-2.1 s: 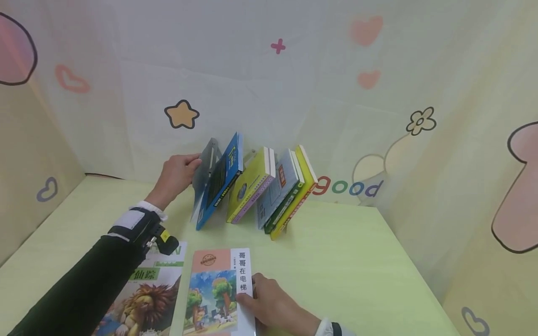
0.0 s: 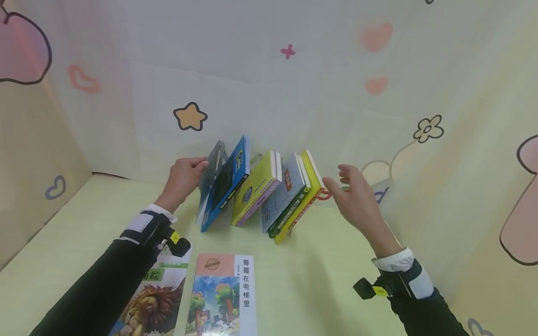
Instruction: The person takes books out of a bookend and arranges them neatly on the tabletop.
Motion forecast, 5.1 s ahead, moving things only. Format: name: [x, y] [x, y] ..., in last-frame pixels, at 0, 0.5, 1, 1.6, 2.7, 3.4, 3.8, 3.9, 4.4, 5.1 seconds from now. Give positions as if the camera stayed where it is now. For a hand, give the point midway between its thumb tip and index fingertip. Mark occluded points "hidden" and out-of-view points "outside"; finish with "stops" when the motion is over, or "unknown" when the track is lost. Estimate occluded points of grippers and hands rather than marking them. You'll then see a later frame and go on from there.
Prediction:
yellow English reading workbook: [303, 197] [303, 197] [303, 197] [305, 197] [312, 209] [314, 219] [317, 228] [320, 231] [325, 242] [319, 244]
right hand: [331, 173] [321, 160] [317, 163] [310, 171] [324, 201] [330, 216] [339, 222] [342, 225] [353, 235] [349, 237]

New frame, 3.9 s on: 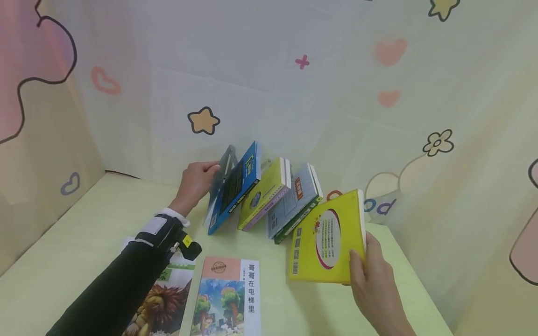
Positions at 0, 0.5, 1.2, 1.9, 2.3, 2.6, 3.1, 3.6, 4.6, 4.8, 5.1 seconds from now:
yellow English reading workbook: [328, 239] [333, 250] [327, 252] [319, 247] [312, 245] [305, 244] [298, 242] [294, 241] [285, 230] [273, 228] [249, 223]
left hand: [226, 165] [226, 165] [224, 163] [252, 190] [301, 251] [316, 265] [320, 269] [309, 260] [278, 230] [263, 222] [240, 214]
right hand: [350, 234] [361, 245] [358, 246] [349, 238] [341, 234] [336, 231] [332, 230] [329, 228] [318, 212] [321, 211] [328, 206]

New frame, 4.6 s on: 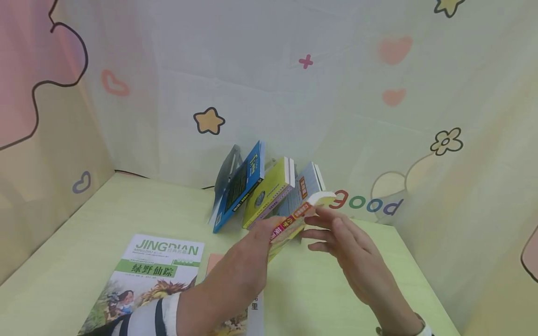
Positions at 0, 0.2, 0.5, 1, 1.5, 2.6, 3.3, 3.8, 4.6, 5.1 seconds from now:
yellow English reading workbook: [288, 229] [277, 226] [254, 220] [212, 214] [183, 216] [146, 246] [155, 270] [150, 281] [151, 286] [150, 288]
left hand: [280, 229] [266, 220] [243, 212] [199, 195] [159, 183] [139, 213] [151, 234] [150, 243] [141, 255] unknown
right hand: [321, 211] [324, 209] [332, 205] [339, 199] [333, 198] [317, 193] [315, 197] stops

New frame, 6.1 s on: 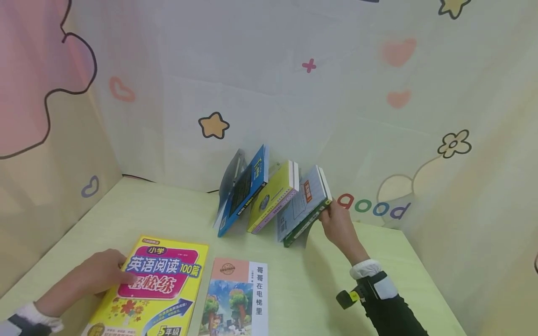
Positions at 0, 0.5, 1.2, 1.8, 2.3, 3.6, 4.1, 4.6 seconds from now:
blue book with cartoon rabbit: [245, 190] [245, 190] [245, 190] [245, 190] [257, 158] [249, 180] [246, 181] [241, 182]

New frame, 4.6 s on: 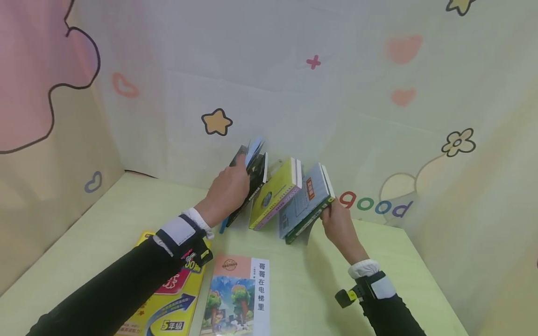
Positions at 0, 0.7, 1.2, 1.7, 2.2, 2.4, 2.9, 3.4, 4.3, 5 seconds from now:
blue book with cartoon rabbit: [244, 179] [238, 183] [233, 183] [225, 184] [211, 184] [206, 185] [194, 196] [200, 217] [229, 254] [259, 275]
left hand: [251, 168] [244, 182] [236, 187] [221, 184] [203, 184] [196, 185] [171, 189] [174, 199] [206, 215] [231, 224]
right hand: [325, 201] [325, 201] [325, 200] [325, 201] [324, 200] [324, 200] [325, 203] [324, 203] [320, 227] [297, 237]

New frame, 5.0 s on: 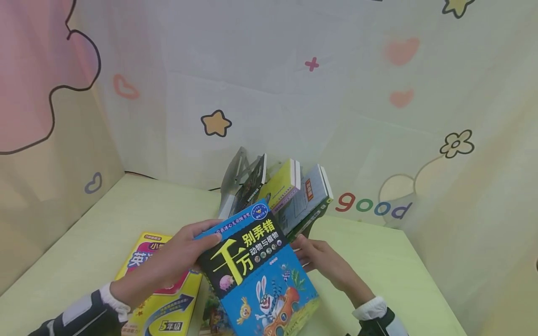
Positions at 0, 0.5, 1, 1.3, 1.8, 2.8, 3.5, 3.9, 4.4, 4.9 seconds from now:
blue book with cartoon rabbit: [257, 275] [266, 280] [270, 284] [273, 283] [279, 280] [256, 271] [240, 279] [233, 280] [226, 283] [223, 285]
left hand: [230, 224] [242, 227] [248, 231] [250, 232] [233, 237] [211, 244] [223, 250] [222, 249] [220, 252] [215, 252]
right hand: [295, 237] [283, 256] [283, 262] [286, 261] [297, 256] [282, 252] [268, 259] [262, 263] [257, 267] [256, 270]

